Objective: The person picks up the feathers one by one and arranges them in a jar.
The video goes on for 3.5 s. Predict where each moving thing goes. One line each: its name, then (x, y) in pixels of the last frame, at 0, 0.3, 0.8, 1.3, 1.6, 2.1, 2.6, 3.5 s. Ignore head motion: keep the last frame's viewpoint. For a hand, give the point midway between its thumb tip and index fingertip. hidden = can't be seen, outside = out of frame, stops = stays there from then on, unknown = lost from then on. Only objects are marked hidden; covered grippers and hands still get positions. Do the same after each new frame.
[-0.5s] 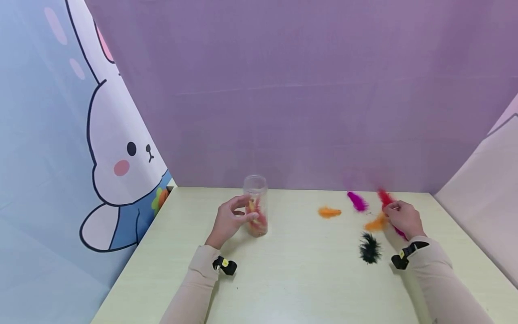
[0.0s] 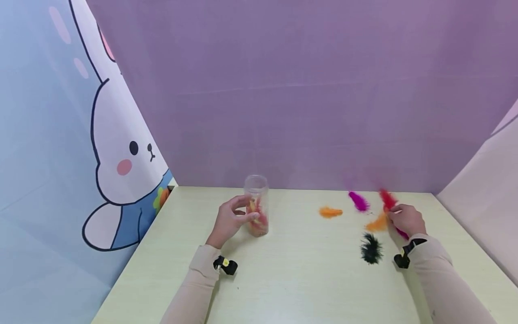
orange feather: (377, 224) (377, 224) (378, 222) (378, 218) (376, 207) (363, 190) (343, 181) (306, 172)
right hand: (391, 214) (386, 213) (390, 208) (388, 202) (381, 192) (371, 182) (353, 178) (320, 170)

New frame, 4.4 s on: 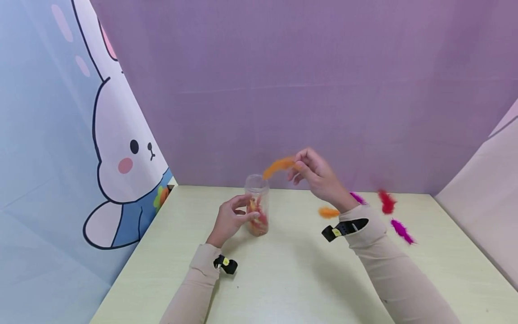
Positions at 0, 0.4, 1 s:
right hand: (293, 165) (288, 167) (282, 171)

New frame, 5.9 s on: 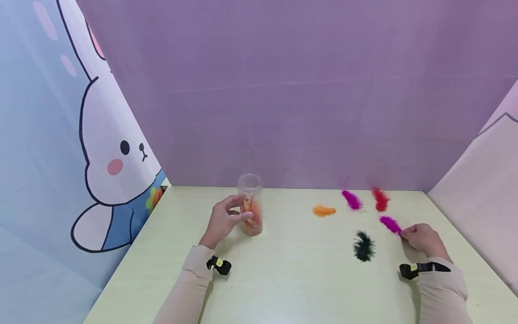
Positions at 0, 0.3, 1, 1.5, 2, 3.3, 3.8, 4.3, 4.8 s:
magenta feather: (391, 224) (389, 219) (383, 211) (374, 207) (365, 203) (330, 200) (309, 185) (281, 173) (263, 169)
right hand: (403, 236) (403, 226) (397, 210) (388, 205) (381, 201) (345, 197) (325, 182) (297, 167) (278, 162)

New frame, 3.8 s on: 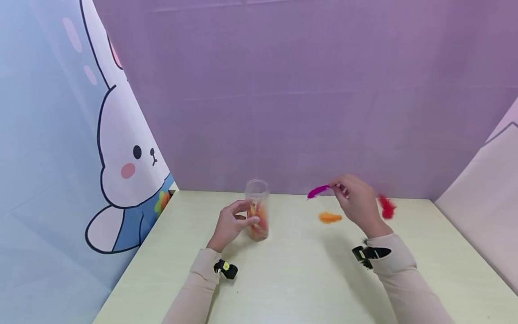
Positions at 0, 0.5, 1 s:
magenta feather: (318, 191) (292, 179) (275, 174)
right hand: (331, 188) (304, 173) (286, 168)

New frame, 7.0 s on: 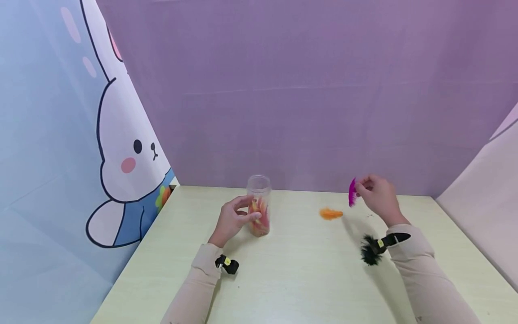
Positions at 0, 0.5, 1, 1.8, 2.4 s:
magenta feather: (352, 192) (336, 183) (322, 175) (299, 167) (282, 160)
right hand: (356, 185) (342, 177) (327, 168) (306, 159) (291, 154)

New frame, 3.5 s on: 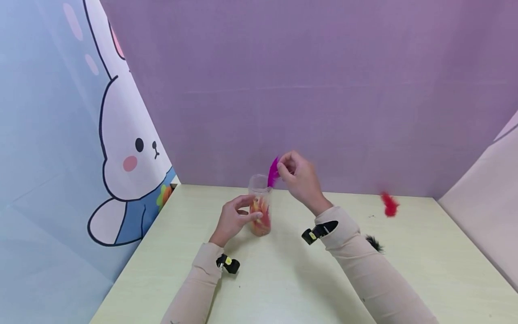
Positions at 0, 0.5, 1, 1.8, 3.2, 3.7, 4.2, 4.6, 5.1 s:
magenta feather: hidden (268, 185) (264, 199) stops

